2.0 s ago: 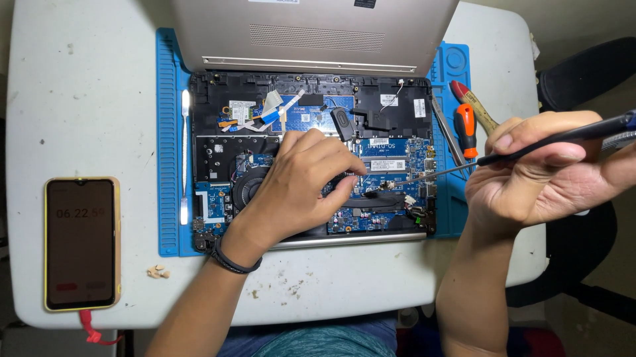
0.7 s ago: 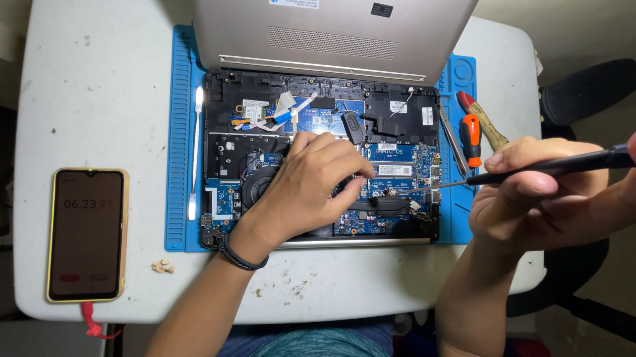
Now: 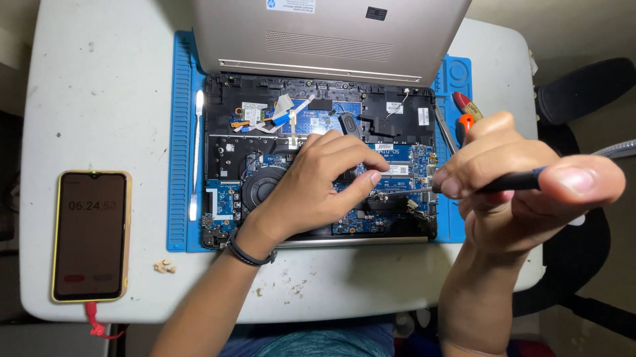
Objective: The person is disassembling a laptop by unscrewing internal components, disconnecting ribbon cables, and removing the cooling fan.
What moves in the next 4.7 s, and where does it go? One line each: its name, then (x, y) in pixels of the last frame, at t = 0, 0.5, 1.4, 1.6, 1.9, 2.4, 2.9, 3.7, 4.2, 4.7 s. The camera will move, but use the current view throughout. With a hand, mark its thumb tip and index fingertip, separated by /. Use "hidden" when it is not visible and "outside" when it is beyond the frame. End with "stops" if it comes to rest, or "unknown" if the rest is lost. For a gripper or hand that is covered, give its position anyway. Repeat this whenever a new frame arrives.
black and blue precision screwdriver: (512, 181) (494, 135) (489, 115) (483, 115) (489, 110) (489, 112) (507, 101) (520, 115) (517, 125) (514, 129)
left hand: (375, 175)/(382, 175) (443, 160)/(452, 150) (450, 147)/(464, 123) (449, 152)/(446, 134) (440, 141)/(456, 124) (451, 148)/(457, 112) (365, 152)/(372, 153) (338, 154)/(352, 162) (339, 157)/(350, 167) (352, 170)/(359, 177)
right hand: (533, 176)/(546, 175) (467, 133)/(541, 111) (481, 145)/(552, 62) (498, 106)/(547, 56) (472, 122)/(566, 42) (489, 118)/(575, 37) (514, 97)/(592, 29) (529, 118)/(612, 62) (528, 117)/(611, 68) (518, 120)/(609, 67)

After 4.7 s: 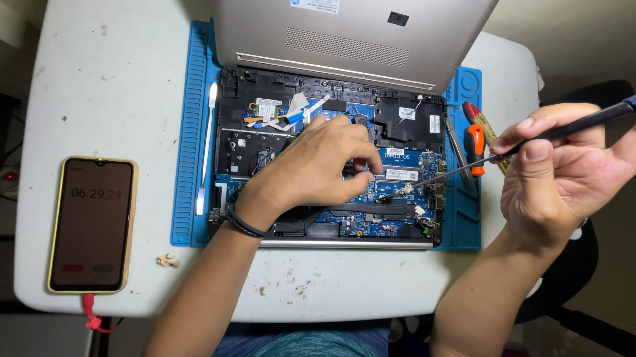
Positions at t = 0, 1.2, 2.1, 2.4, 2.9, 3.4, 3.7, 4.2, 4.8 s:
black and blue precision screwdriver: (532, 143) (532, 153) (529, 151) (532, 157) (538, 152) (535, 139) (536, 141) (535, 148) (531, 151)
left hand: (367, 174)/(373, 181) (366, 173)/(373, 180) (368, 172)/(373, 181) (367, 176)/(375, 182) (375, 190)/(371, 193) (403, 183)/(401, 183) (403, 183)/(404, 181) (396, 183)/(400, 187) (403, 185)/(404, 189)
right hand: (536, 134)/(630, 88) (527, 154)/(633, 103) (531, 144)/(624, 104) (557, 147)/(544, 151) (584, 136)/(569, 141) (553, 136)/(574, 125) (545, 138)/(583, 121) (532, 144)/(594, 115) (509, 165)/(597, 127)

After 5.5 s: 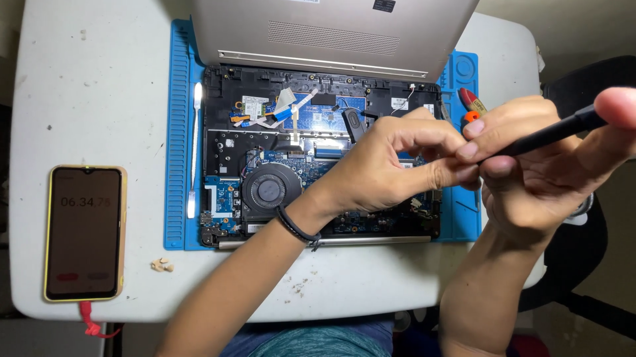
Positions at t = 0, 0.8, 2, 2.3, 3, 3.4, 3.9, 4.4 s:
black and blue precision screwdriver: (517, 147) (522, 160) (521, 149) (514, 156) (522, 143) (515, 155) (507, 161) (511, 158)
left hand: (471, 173)/(468, 176) (466, 178)/(451, 184) (471, 174)/(493, 148) (476, 186)/(481, 166) (361, 138)/(369, 143) stops
right hand: (492, 156)/(616, 99) (510, 173)/(585, 134) (505, 171)/(591, 115) (515, 199)/(595, 114) (516, 142)/(613, 83) (514, 147)/(618, 98) (505, 147)/(595, 111) (546, 162)/(620, 100)

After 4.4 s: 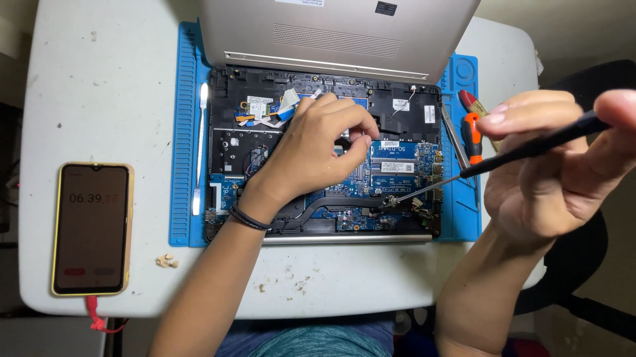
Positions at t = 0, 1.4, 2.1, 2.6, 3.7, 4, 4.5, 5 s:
black and blue precision screwdriver: (512, 156) (520, 135) (518, 140) (521, 143) (518, 154) (518, 161) (520, 142) (529, 148)
left hand: (366, 138)/(372, 143) (364, 138)/(371, 144) (361, 140)/(369, 147) (361, 140)/(368, 147) (361, 140)/(367, 149) (360, 142)/(367, 150) (360, 146)/(367, 155) (372, 198)/(371, 198)
right hand: (546, 160)/(618, 99) (534, 162)/(626, 92) (532, 148)/(616, 88) (535, 138)/(614, 85) (537, 153)/(633, 108) (515, 174)/outside (527, 131)/(611, 78) (582, 119)/(566, 130)

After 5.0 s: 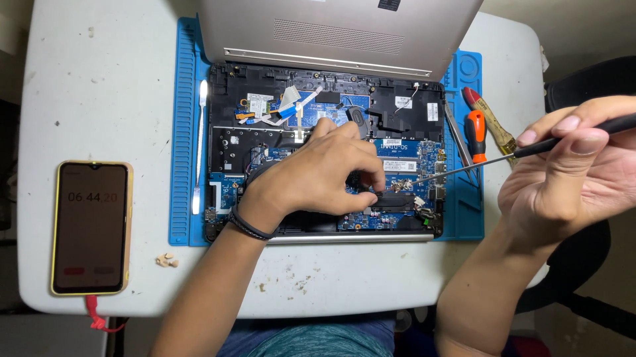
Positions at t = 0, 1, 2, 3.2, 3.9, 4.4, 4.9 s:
black and blue precision screwdriver: (537, 148) (540, 141) (571, 162) (572, 169) stops
left hand: (375, 197)/(374, 197) (392, 203)/(378, 196) (391, 188)/(393, 183) stops
right hand: (592, 118)/(575, 129) (577, 119)/(631, 101) (630, 141)/outside outside outside outside outside/(609, 163)

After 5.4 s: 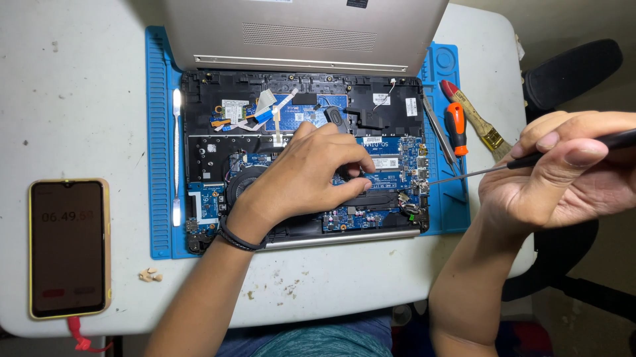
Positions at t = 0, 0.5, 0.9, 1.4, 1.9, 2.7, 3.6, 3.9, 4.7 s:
black and blue precision screwdriver: (537, 158) (536, 157) (529, 146) (539, 147) (542, 136) (550, 128) (543, 120) (545, 116) (540, 126)
left hand: (368, 184)/(367, 179) (369, 183)/(368, 180) (369, 181)/(368, 180) (372, 184)/(373, 178) (498, 154)/(518, 150) (485, 146)/(501, 127) (379, 184)/(378, 175) (378, 186)/(376, 178) (375, 181)/(376, 180)
right hand: (596, 134)/(618, 116) (603, 127)/(574, 144) (541, 140)/outside (541, 153)/(635, 111) (543, 158)/outside (573, 128)/outside (566, 124)/outside (569, 119)/outside (547, 121)/outside

